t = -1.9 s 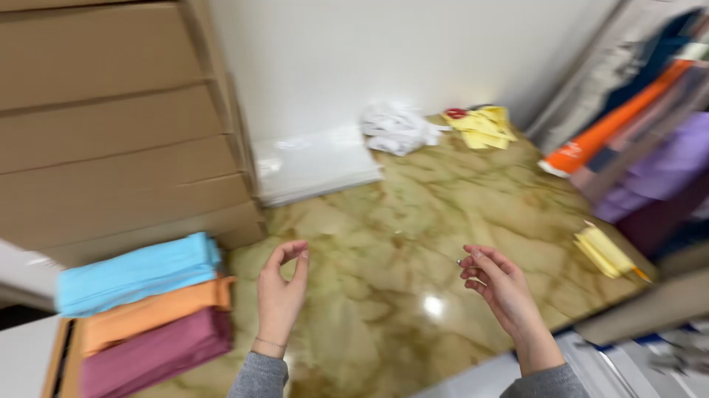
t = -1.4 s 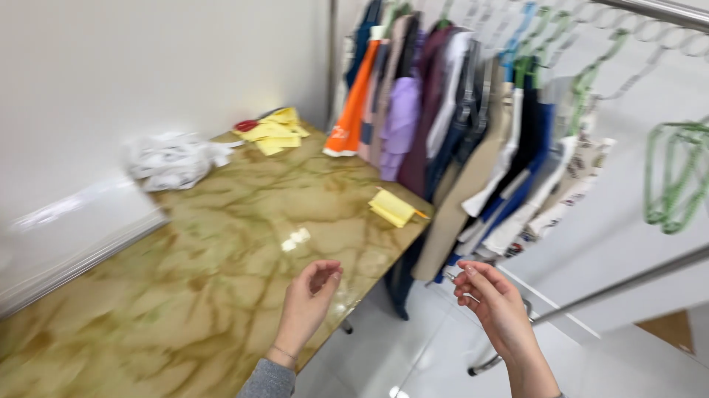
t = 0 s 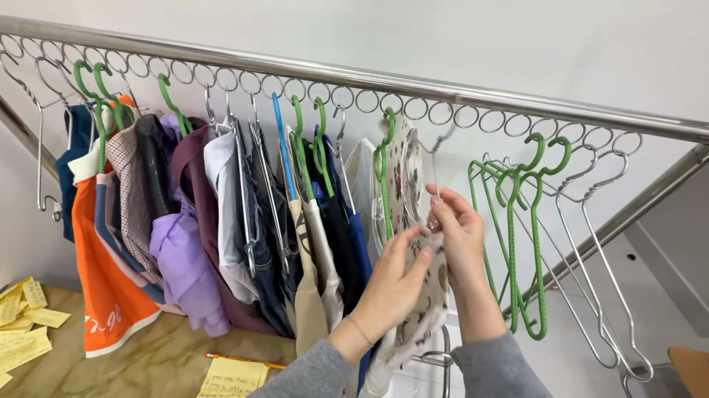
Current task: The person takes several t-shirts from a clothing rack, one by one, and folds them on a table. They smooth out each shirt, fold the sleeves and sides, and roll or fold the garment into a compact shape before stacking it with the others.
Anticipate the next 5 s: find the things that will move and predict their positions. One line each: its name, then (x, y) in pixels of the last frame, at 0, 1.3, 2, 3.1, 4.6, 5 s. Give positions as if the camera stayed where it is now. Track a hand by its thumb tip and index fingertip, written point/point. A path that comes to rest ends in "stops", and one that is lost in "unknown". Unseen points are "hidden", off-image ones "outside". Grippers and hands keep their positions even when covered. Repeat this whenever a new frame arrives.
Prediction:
white t-shirt with tropical prints: (421, 293) (437, 328) (427, 373) outside hidden hidden
thin metal wire hanger: (434, 182) (507, 202) (487, 222) hidden hidden hidden
left hand: (430, 248)/(420, 226) (434, 273)/(424, 262) (421, 320)/(417, 301) outside unknown
right hand: (432, 199)/(429, 184) (507, 204)/(499, 203) (490, 305)/(492, 284) outside outside outside

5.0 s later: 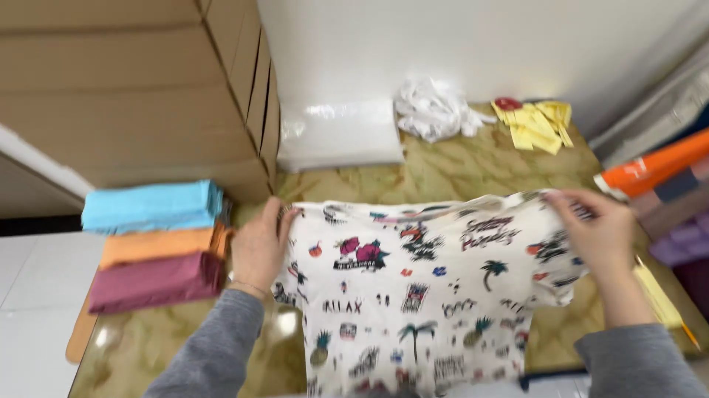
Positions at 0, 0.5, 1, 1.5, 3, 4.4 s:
white t-shirt with tropical prints: (419, 298) (392, 248) (397, 251) (397, 254) (404, 282) (412, 334)
left hand: (295, 211)/(284, 220) (319, 210)/(307, 217) (291, 247)/(288, 255) (335, 219)/(334, 222) (341, 281)/(337, 274) (336, 327)/(334, 315)
right hand: (550, 199)/(552, 195) (450, 195)/(460, 199) (489, 222)/(490, 230) (454, 212)/(458, 211) (465, 256)/(461, 253) (476, 302)/(472, 288)

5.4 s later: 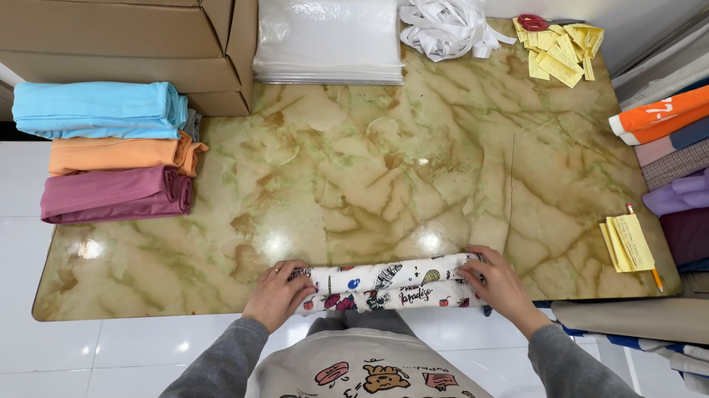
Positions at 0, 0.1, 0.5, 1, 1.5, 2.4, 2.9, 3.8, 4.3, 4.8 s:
white t-shirt with tropical prints: (385, 285) (387, 285) (377, 279) (375, 283) (373, 285) (372, 276) (374, 279) (365, 273) (421, 267) (416, 272)
left hand: (310, 290)/(305, 290) (309, 286)/(306, 272) (297, 262)/(294, 245) (299, 272)/(294, 268) (295, 271)/(293, 257) (294, 278)/(288, 261) (297, 280)/(293, 257) (278, 291)/(287, 260) (450, 276)/(469, 267) (413, 308)/(452, 275)
right hand: (463, 274)/(463, 272) (464, 274)/(462, 258) (458, 254)/(458, 242) (459, 275)/(457, 268) (456, 268)/(456, 256) (452, 275)/(459, 266) (451, 276)/(455, 255) (380, 273)/(371, 265) (414, 259)/(388, 263) (462, 301)/(473, 303)

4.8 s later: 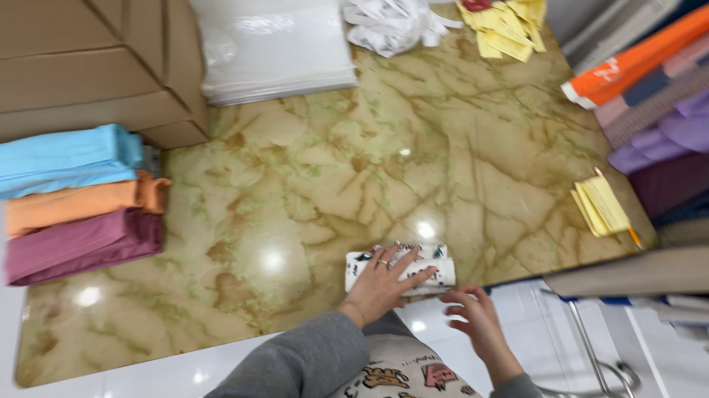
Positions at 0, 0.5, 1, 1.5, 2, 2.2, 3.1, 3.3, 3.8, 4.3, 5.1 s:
white t-shirt with tropical prints: (400, 271) (296, 253) (181, 270) (69, 201) stops
plain white t-shirt: hidden hidden hidden hidden hidden hidden outside outside outside outside (665, 362)
left hand: (404, 307)/(435, 268) (293, 276)/(303, 235) (152, 313)/(132, 272) (26, 233)/(20, 198) (116, 238)/(87, 208) (202, 242)/(178, 204) (686, 329)/(699, 309) outside outside outside outside
right hand: (450, 291)/(461, 292) (326, 271)/(304, 227) (227, 271)/(193, 244) (99, 210)/(71, 177) (323, 241)/(325, 233) (414, 276)/(415, 266) outside outside outside outside outside

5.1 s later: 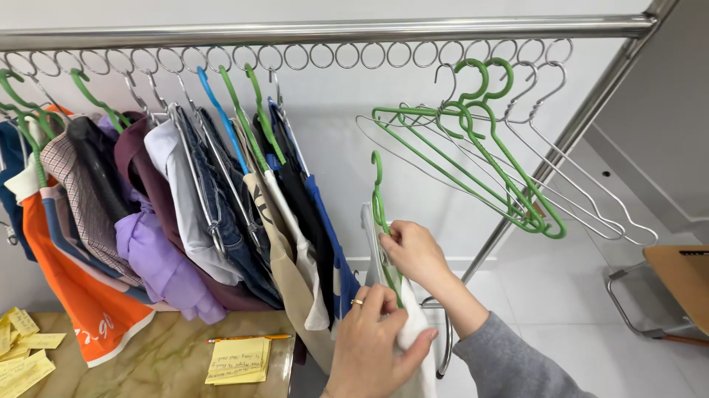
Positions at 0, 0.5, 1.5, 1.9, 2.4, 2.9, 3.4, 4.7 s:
plain white t-shirt: (408, 321) (400, 291) (387, 308) (393, 326) outside outside outside outside
green plastic hanger: (382, 232) (411, 227) (431, 161) (431, 161) hidden hidden hidden hidden
left hand: (435, 330)/(397, 330) (455, 318)/(440, 317) (385, 241)/(379, 244) (400, 315)/(388, 333) outside outside unknown
right hand: (388, 237)/(403, 247) (387, 209)/(409, 207) (458, 174)/(465, 146) (414, 332)/(414, 313) outside outside outside outside

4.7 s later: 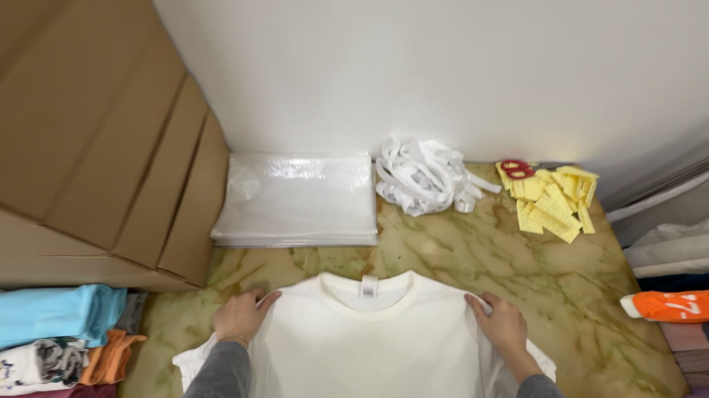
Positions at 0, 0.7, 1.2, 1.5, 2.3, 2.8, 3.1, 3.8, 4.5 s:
plain white t-shirt: (366, 345) (373, 382) (377, 384) (373, 378) outside outside outside outside outside
left hand: (279, 293)/(260, 308) (224, 356)/(221, 355) (276, 325)/(276, 318) (282, 329)/(268, 305) (269, 366)/(275, 344) outside outside/(277, 369) outside outside
right hand: (469, 298)/(477, 304) (520, 344)/(528, 350) (479, 326)/(477, 321) (463, 316)/(473, 299) (468, 356)/(458, 329) outside/(479, 388) (474, 389)/(471, 368) outside outside

